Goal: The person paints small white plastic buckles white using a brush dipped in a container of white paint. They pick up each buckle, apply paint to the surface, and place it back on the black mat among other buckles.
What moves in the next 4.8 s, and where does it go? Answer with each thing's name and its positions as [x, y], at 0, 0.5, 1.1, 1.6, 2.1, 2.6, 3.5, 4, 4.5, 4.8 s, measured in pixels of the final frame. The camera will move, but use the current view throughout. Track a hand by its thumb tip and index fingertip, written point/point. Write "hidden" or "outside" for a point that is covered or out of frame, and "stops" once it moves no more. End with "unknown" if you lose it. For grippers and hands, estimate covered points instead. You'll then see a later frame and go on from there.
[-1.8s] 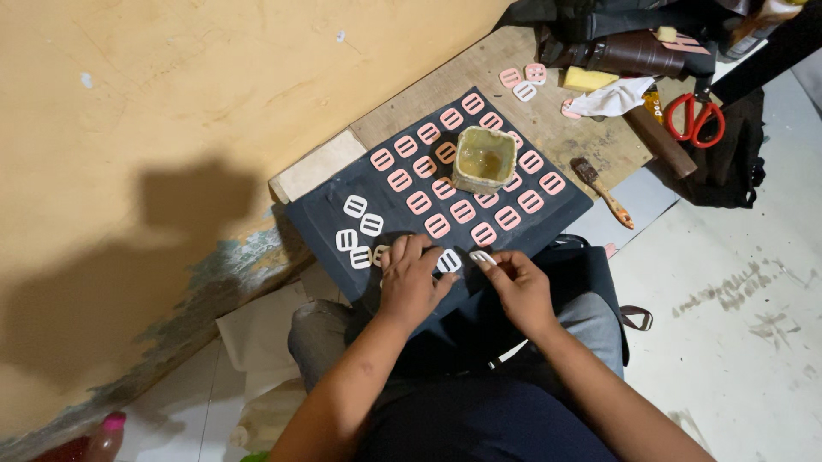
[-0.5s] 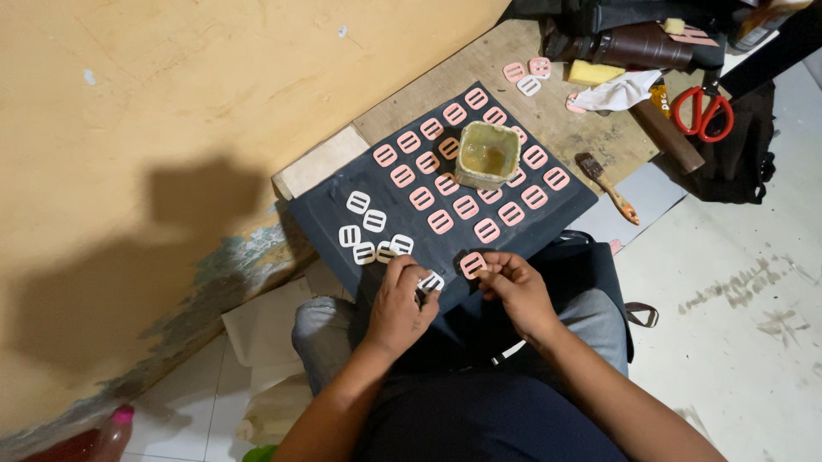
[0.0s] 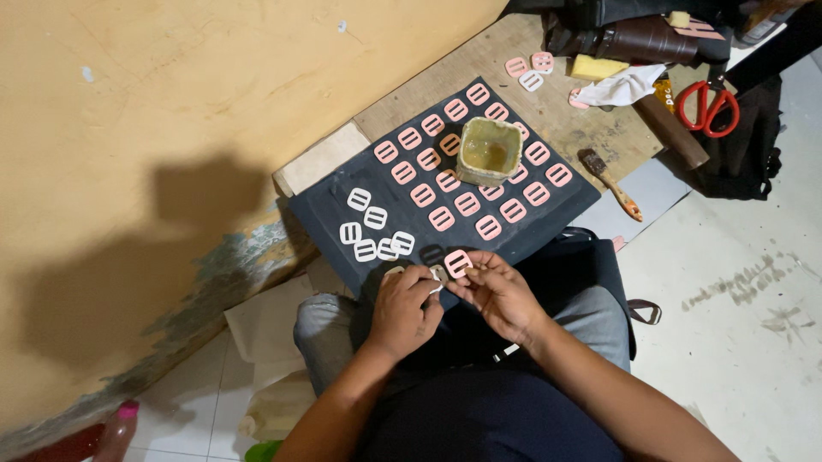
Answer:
pink and white slotted buckle: [457, 263] [458, 267] [450, 268] [459, 255] [462, 244] stops
left hand: [436, 298]/[439, 286] [421, 280]/[417, 262] [443, 289]/[435, 263] [460, 271]/[452, 257] [460, 258]/[453, 247] [463, 257]/[453, 247] [462, 258]/[455, 247] [450, 271]/[456, 242] [370, 232]/[367, 215] [356, 212]/[369, 182]
right hand: [471, 268]/[462, 257] [470, 271]/[463, 263] [464, 274]/[457, 268] [492, 265]/[488, 259] [517, 261]/[518, 250] [534, 259]/[524, 257] [520, 259]/[522, 245] [481, 280]/[474, 253] [481, 275]/[480, 264] [487, 271]/[480, 264]

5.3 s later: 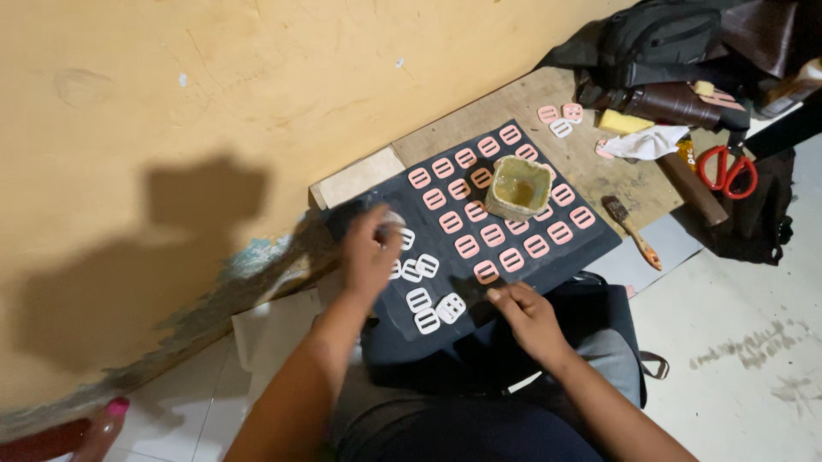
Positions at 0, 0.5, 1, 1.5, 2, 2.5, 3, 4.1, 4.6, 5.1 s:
pink and white slotted buckle: [392, 221] [475, 288] [426, 247] [396, 193] stops
pink and white slotted buckle: [405, 239] [405, 239] [405, 239] [405, 239] [405, 239] [405, 239] [405, 239] [410, 218] [460, 259] [474, 260]
left hand: [396, 225]/[385, 203] [468, 307]/[465, 279] [427, 264]/[418, 245] [404, 203]/[389, 187] [403, 202]/[388, 188] [403, 202]/[388, 190] [402, 203]/[394, 195] [408, 226]/[402, 217] [445, 248]/[459, 255] [466, 270]/[458, 245]
right hand: [491, 294]/[494, 304] [486, 283]/[483, 298] [490, 295]/[485, 288] [493, 307]/[491, 297] [492, 311]/[491, 302] [493, 310]/[490, 301] [493, 310]/[490, 303] [495, 302]/[490, 296] [481, 264]/[476, 269] [490, 267]/[485, 275]

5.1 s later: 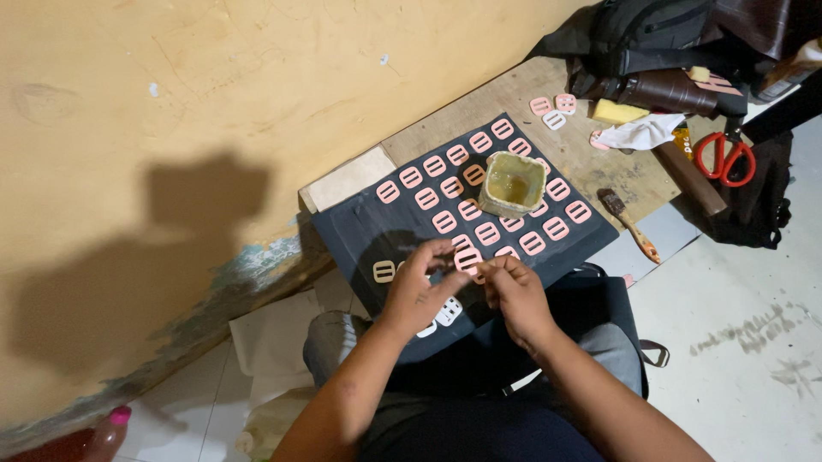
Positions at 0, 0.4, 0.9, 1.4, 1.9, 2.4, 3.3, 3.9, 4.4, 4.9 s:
pink and white slotted buckle: [469, 261] [470, 260] [404, 209] stops
pink and white slotted buckle: [384, 271] [384, 271] hidden hidden hidden hidden [432, 297] [472, 294] [437, 266] [420, 235]
left hand: [462, 271]/[453, 246] [466, 278]/[463, 258] [402, 218]/[397, 209] [402, 222]/[397, 212] [403, 223]/[398, 214] [403, 222]/[397, 214] [384, 220]/[422, 214] [459, 303]/[460, 273] [437, 281]/[433, 264] [422, 245]/[413, 236]
right hand: [486, 266]/[482, 274] [488, 264]/[483, 273] [509, 301]/[503, 307] [510, 311]/[504, 317] [509, 314]/[502, 319] [510, 316]/[502, 319] [469, 319]/[454, 318] [482, 310]/[483, 318] stops

